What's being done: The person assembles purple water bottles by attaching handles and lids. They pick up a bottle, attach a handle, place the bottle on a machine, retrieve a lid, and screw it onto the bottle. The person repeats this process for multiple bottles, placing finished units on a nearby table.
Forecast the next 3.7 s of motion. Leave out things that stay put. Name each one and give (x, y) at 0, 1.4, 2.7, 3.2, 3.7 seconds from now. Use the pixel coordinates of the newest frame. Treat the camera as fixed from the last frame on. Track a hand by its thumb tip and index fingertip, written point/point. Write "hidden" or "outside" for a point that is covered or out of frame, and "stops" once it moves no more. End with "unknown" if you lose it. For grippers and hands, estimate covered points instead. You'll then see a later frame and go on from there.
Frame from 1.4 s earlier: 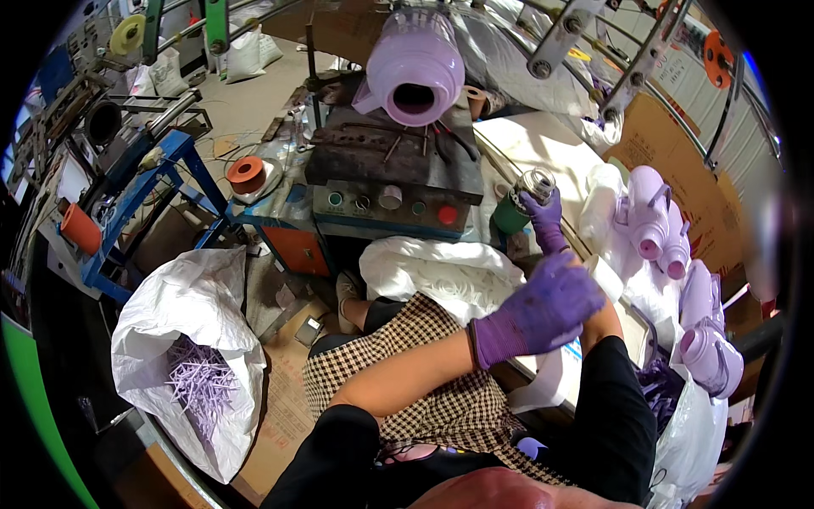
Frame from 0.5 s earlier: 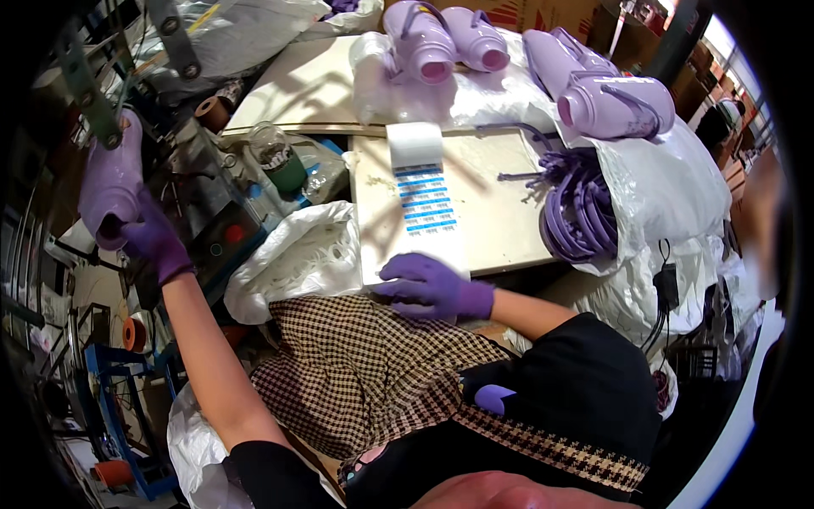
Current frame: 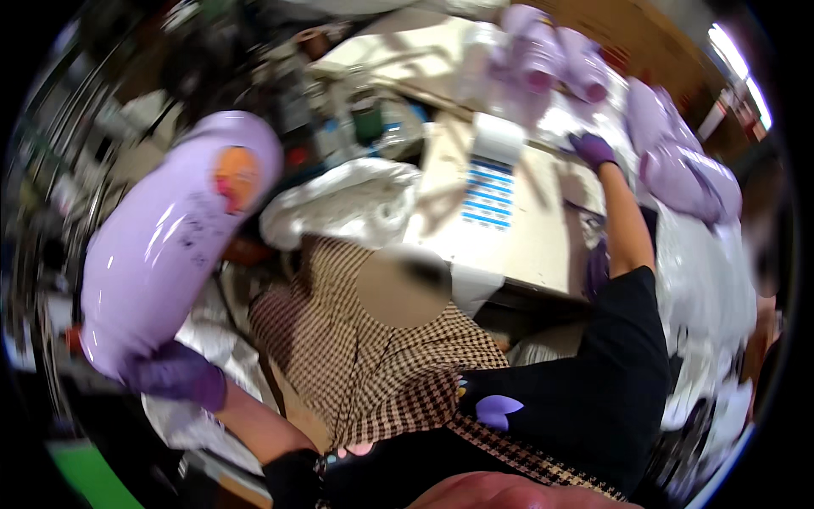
purple bottle with bear print: (172, 242) (304, 341) (320, 326) (314, 329) (455, 85)
curved purple handle: hidden (169, 292) (185, 169) (198, 170) (622, 45)
left hand: (120, 362)/(98, 323) (220, 292)/(221, 271) (209, 287)/(227, 297) (196, 288)/(184, 259) (259, 351)/(236, 335)
right hand: (565, 144)/(575, 138) (254, 291)/(271, 277) (321, 148)/(289, 196) (280, 210)/(254, 198) (580, 119)/(562, 94)

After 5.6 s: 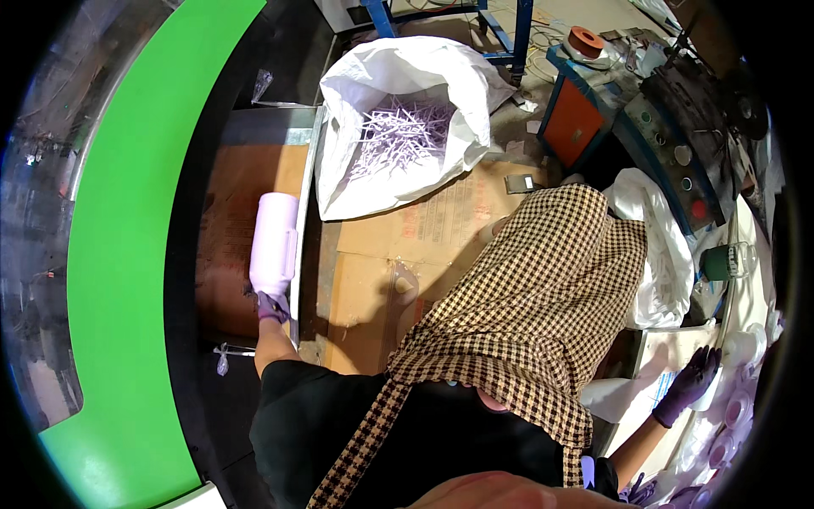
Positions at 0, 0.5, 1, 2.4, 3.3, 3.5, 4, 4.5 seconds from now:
purple bottle with rabbit print: (273, 246) (376, 178) (516, 207) (502, 203) (509, 204) (513, 202) (505, 193) (504, 188)
white sealing ring: hidden hidden hidden hidden (575, 263) (581, 249) (534, 251) hidden
left hand: (258, 286)/(268, 285) (366, 202)/(385, 190) (556, 260)/(566, 186) (514, 234)/(522, 194) (539, 253)/(555, 178) (542, 262)/(557, 162) (544, 261)/(586, 205) (552, 267)/(590, 217)
right hand: (701, 356)/(710, 349) (577, 272)/(583, 239) (569, 261)/(588, 226) (666, 281)/(669, 279) (562, 298)/(570, 274) (560, 286)/(566, 248) (544, 257)/(546, 242) (551, 260)/(551, 252)

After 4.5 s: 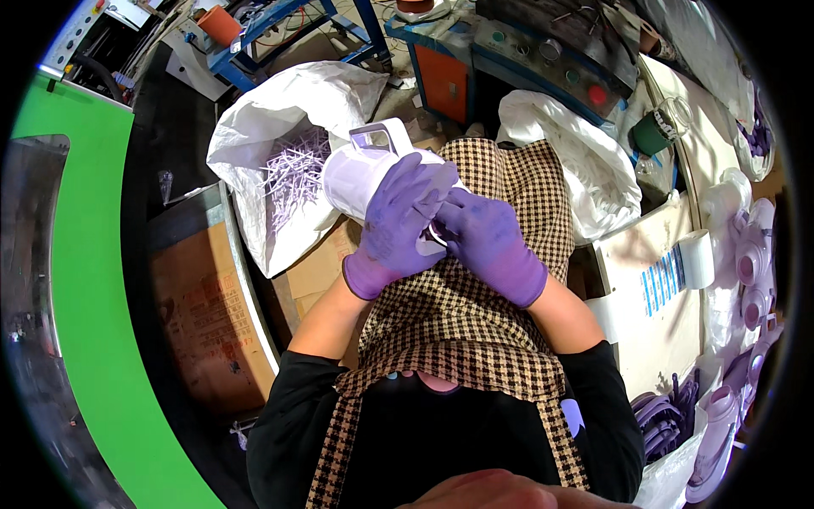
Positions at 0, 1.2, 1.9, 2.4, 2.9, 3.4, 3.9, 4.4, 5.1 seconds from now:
purple bottle with rabbit print: (379, 182) (474, 171) (481, 180) (421, 137) outside outside stops
blue and white barcode sticker: hidden (647, 274) (534, 127) hidden hidden hidden hidden hidden hidden
left hand: (449, 234)/(449, 170) (444, 301)/(466, 315) (444, 285)/(472, 304) (352, 222)/(313, 170) (495, 40)/(476, 11) outside outside (542, 137)/(552, 120) (527, 124)/(531, 117)
right hand: (442, 229)/(438, 221) (639, 280)/(647, 281) (544, 116)/(546, 121) (590, 153)/(600, 152) (588, 211)/(589, 214) (573, 201)/(575, 202) (579, 201)/(580, 205) (581, 209)/(584, 210) (597, 255)/(606, 247)

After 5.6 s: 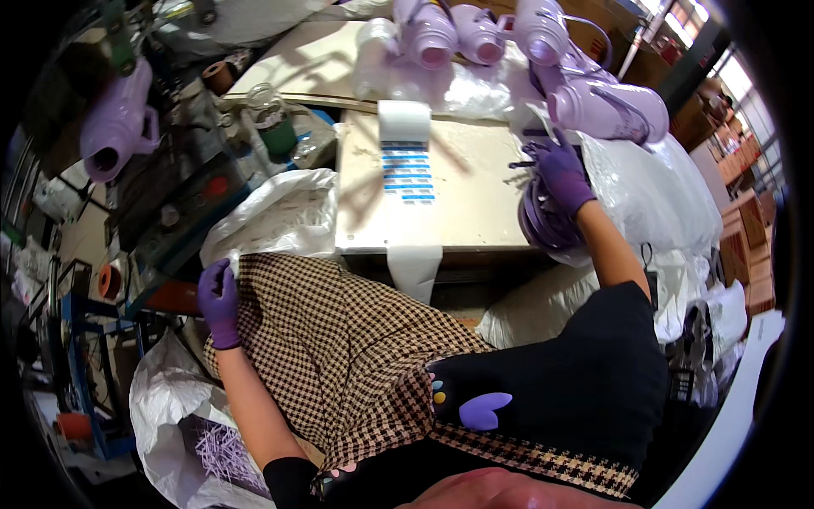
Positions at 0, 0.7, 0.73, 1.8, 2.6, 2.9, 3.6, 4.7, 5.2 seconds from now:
purple bottle with rabbit print: (117, 121) (117, 121) (117, 121) (213, 363) (244, 368) (251, 366) (246, 369) (507, 11) outside
curved purple handle: hidden (503, 85) (499, 91) (277, 17) (86, 219) (105, 268) (124, 206) outside hidden
left hand: (228, 270)/(226, 262) (223, 247)/(210, 233) (212, 239)/(195, 226) (109, 338)/(110, 309) (168, 311)/(167, 285) (178, 302)/(176, 277) (154, 312)/(155, 292) (236, 349)/(248, 348) (274, 333)/(274, 341)
right hand: (548, 170)/(542, 164) (528, 153)/(522, 146) (524, 154)/(518, 144) (397, 102)/(388, 114) (178, 243)/(185, 249) (200, 291)/(193, 276) (219, 194)/(191, 215) (512, 74)/(529, 62) (477, 5)/(471, 0)

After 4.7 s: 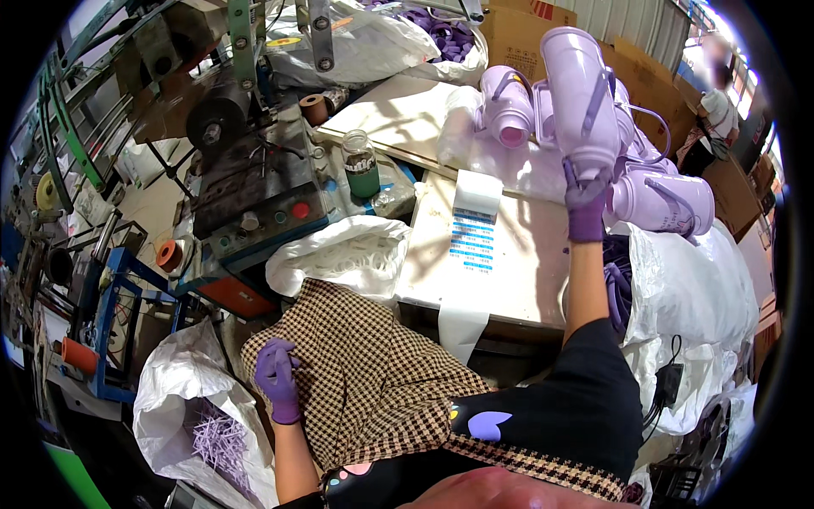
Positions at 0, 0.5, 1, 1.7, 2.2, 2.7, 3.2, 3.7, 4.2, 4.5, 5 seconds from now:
purple bottle with rabbit print: (580, 102) (547, 74) (536, 86) stops
plain purple bottle: outside outside outside outside outside outside (269, 467) (231, 426) (175, 435) (174, 441) (241, 437)
left hand: (280, 352)/(291, 355) (320, 350)/(318, 357) (279, 366)/(287, 362) outside outside outside (278, 461)/(234, 453) (293, 403)/(254, 395) (189, 434)/(157, 439) (198, 433)/(186, 438) (274, 426)/(266, 437)
right hand: (580, 161)/(596, 151) (556, 88)/(551, 82) (444, 198)/(425, 187) (361, 288)/(354, 292) (342, 303)/(351, 314) (343, 311)/(355, 322) (325, 386)/(323, 380) (314, 428)/(289, 422) (310, 349)/(286, 331) (395, 256)/(385, 247) (330, 283)/(335, 274)

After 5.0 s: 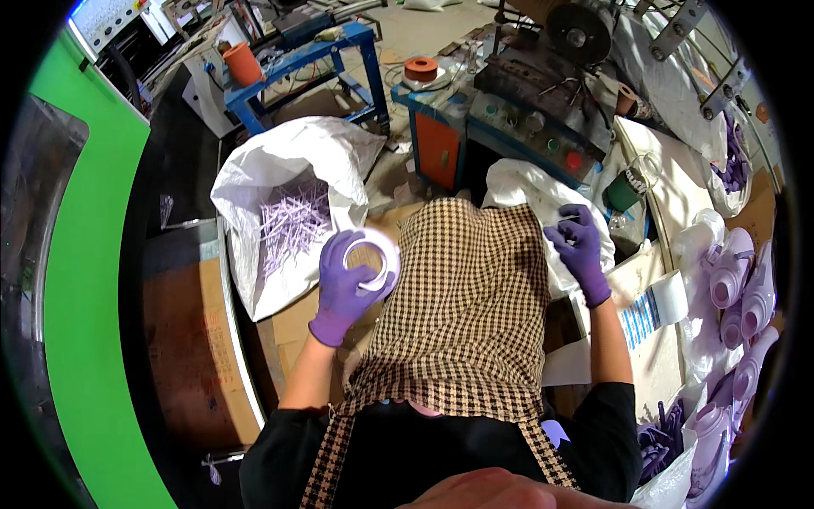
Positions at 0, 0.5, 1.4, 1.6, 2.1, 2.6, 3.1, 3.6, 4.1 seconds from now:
plain purple bottle: (369, 261) (389, 242) (385, 238) (396, 236) (478, 240) (465, 240) (469, 244) (375, 172) (587, 39)
blue and white barcode sticker: hidden hidden hidden hidden (621, 338) (613, 285) (505, 193) hidden hidden
left hand: (387, 275)/(371, 276) (426, 275)/(403, 212) (425, 278)/(429, 227) (426, 288)/(430, 253) (425, 350)/(441, 355) (422, 343)/(438, 354) (429, 331)/(460, 347) (296, 229)/(279, 212) (581, 49)/(537, 30)
right hand: (548, 234)/(557, 233) (419, 286)/(408, 273) (423, 301)/(412, 288) (424, 315)/(415, 293) (619, 342)/(628, 337) (616, 290)/(618, 284) (510, 192)/(523, 183) (573, 260)/(580, 248) (587, 296)/(595, 284)

